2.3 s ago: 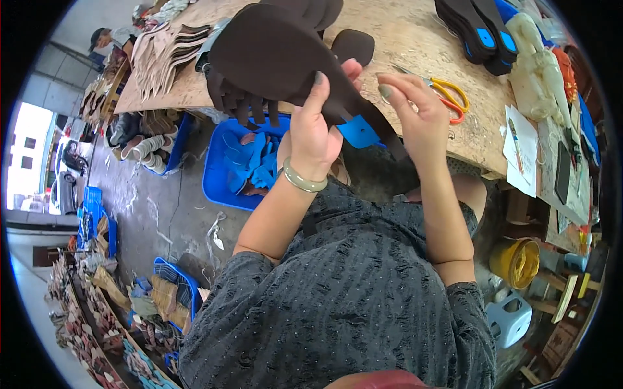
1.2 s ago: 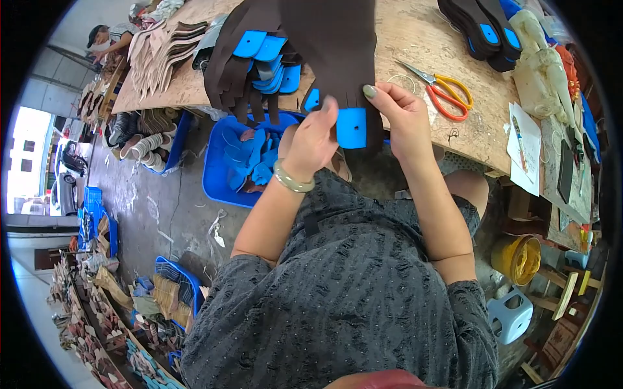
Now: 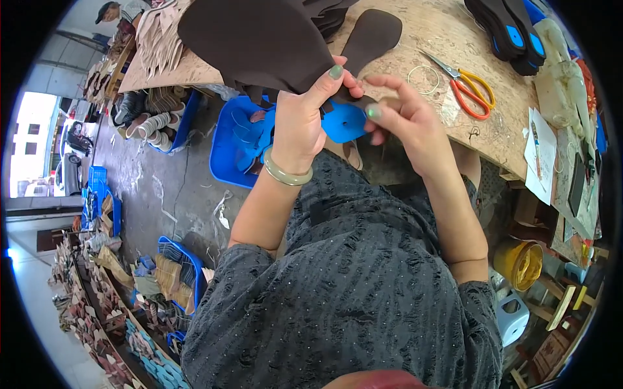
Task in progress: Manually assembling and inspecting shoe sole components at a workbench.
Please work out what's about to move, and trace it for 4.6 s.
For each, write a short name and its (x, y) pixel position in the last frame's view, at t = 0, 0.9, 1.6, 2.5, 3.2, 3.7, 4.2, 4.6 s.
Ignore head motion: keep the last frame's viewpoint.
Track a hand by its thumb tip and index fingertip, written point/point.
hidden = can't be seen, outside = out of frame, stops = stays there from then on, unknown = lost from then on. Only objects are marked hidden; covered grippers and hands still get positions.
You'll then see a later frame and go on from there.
dark brown insole with blue heel plate: (284, 60) (264, 68) (336, 86) (354, 143) (385, 144) (379, 142) (385, 140) (385, 132)
left hand: (337, 69)/(341, 62) (310, 69)/(321, 57) (354, 147)/(351, 140) (405, 135)/(397, 127) (416, 112)/(422, 103) (405, 109)/(414, 101) (398, 97)/(408, 92) (387, 84)/(396, 77)
right hand: (376, 109)/(365, 86) (373, 122)/(369, 114) (412, 108)/(412, 98) (453, 83)/(440, 63) (441, 79)/(437, 58) (434, 78)/(433, 60) (426, 84)/(421, 71) (411, 100)/(406, 88)

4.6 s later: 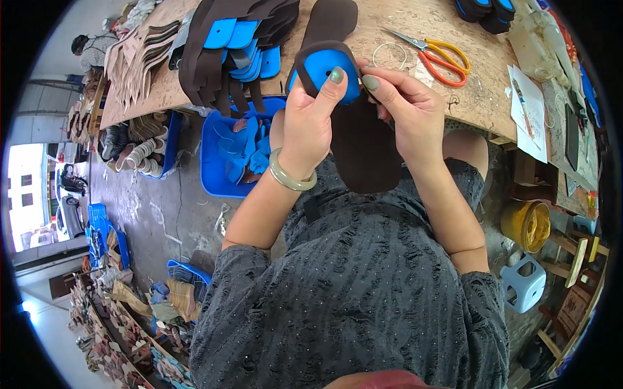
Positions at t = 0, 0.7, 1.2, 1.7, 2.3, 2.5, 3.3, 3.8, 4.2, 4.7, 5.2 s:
dark brown insole with blue heel plate: (350, 122) (348, 122) (349, 144) (358, 151) (359, 151) (360, 155) (362, 156) (364, 146) (369, 153) (369, 147) (379, 154)
left hand: (340, 72)/(352, 61) (339, 72)/(341, 60) (336, 78)/(332, 62) (349, 99)/(348, 74) (355, 105)/(351, 84) (365, 107)/(364, 97) (365, 108)/(362, 84) (361, 99)/(363, 87) (381, 117)/(382, 105) (348, 100)/(378, 99) (389, 138)/(387, 113)
right hand: (371, 82)/(364, 71) (374, 85)/(364, 73) (357, 149)/(359, 141) (374, 116)/(368, 117) (370, 130)/(370, 127) (367, 133)/(372, 127) (360, 136)/(357, 126) (356, 154)/(359, 120) (360, 132)/(357, 124) (374, 128)/(371, 113) (394, 125)/(397, 103)

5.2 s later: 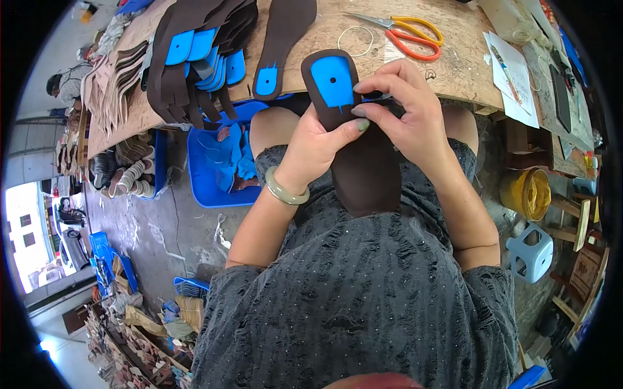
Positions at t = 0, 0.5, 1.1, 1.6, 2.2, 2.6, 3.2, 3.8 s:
dark brown insole with blue heel plate: (356, 142) (354, 136) (323, 113) (295, 94) (280, 126) (317, 139) (333, 98) (372, 51)
left hand: (363, 124)/(359, 99) (342, 106)/(345, 92) (302, 90)/(323, 69) (282, 70)/(268, 47) (264, 94)/(260, 70) (307, 108)/(338, 113) (341, 65)/(353, 49) (340, 68)/(348, 54)
right hand: (367, 109)/(366, 86) (360, 116)/(364, 113) (329, 88)/(330, 83) (301, 76)/(294, 71) (281, 96)/(289, 84) (321, 65)/(282, 73) (328, 38)/(294, 38) outside

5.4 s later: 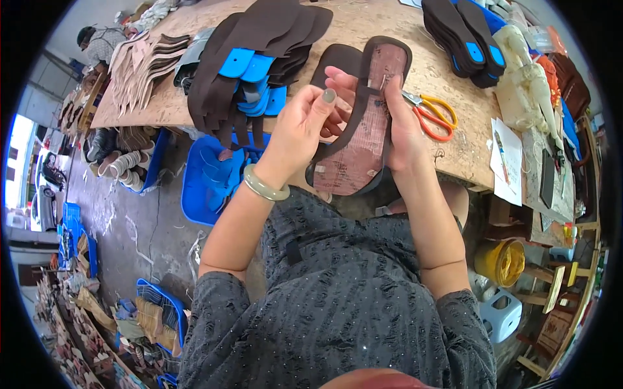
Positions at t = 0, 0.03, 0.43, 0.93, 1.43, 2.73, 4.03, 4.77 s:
dark brown insole with blue heel plate: (368, 122) (368, 122) (382, 131) (390, 159) (369, 167) (382, 187) (362, 163) (393, 161)
left hand: (330, 90)/(342, 111) (335, 87)/(347, 109) (379, 111)/(391, 111) (395, 145)/(400, 145) (385, 164)/(377, 161) (394, 180)/(411, 183) (384, 162)/(377, 129) (380, 168)/(382, 165)
right hand: (395, 75)/(344, 78) (396, 75)/(345, 78) (405, 99)/(356, 85) (425, 89)/(381, 82) (402, 129)/(392, 121) (427, 145)/(388, 114) (409, 125)/(401, 124) (460, 98)/(427, 96)

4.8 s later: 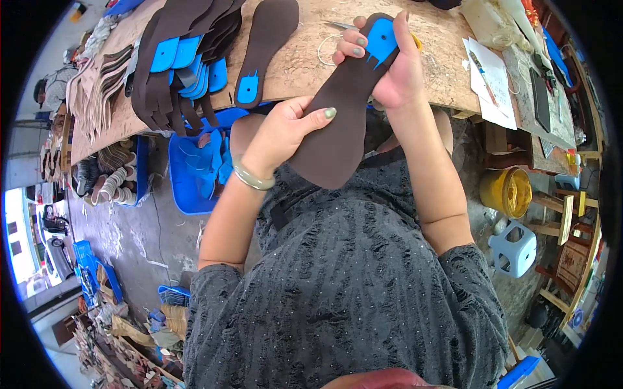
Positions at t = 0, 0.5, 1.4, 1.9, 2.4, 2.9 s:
dark brown insole with blue heel plate: (346, 102) (336, 88) (338, 126) (351, 12) (298, 30) (291, 27)
dark brown insole with blue heel plate: (260, 51) (260, 51) (260, 51) (260, 43) (281, 36) (272, 37)
left hand: (333, 112)/(338, 110) (324, 95)/(331, 94) (321, 129)/(324, 119) (263, 61)/(243, 47) (277, 42)/(305, 35) (278, 37)/(307, 28)
right hand: (407, 15)/(363, 21) (336, 101)/(332, 81) (391, 115)/(379, 75) (379, 68)/(378, 36) (309, 79)/(323, 44) (320, 98)/(344, 42)

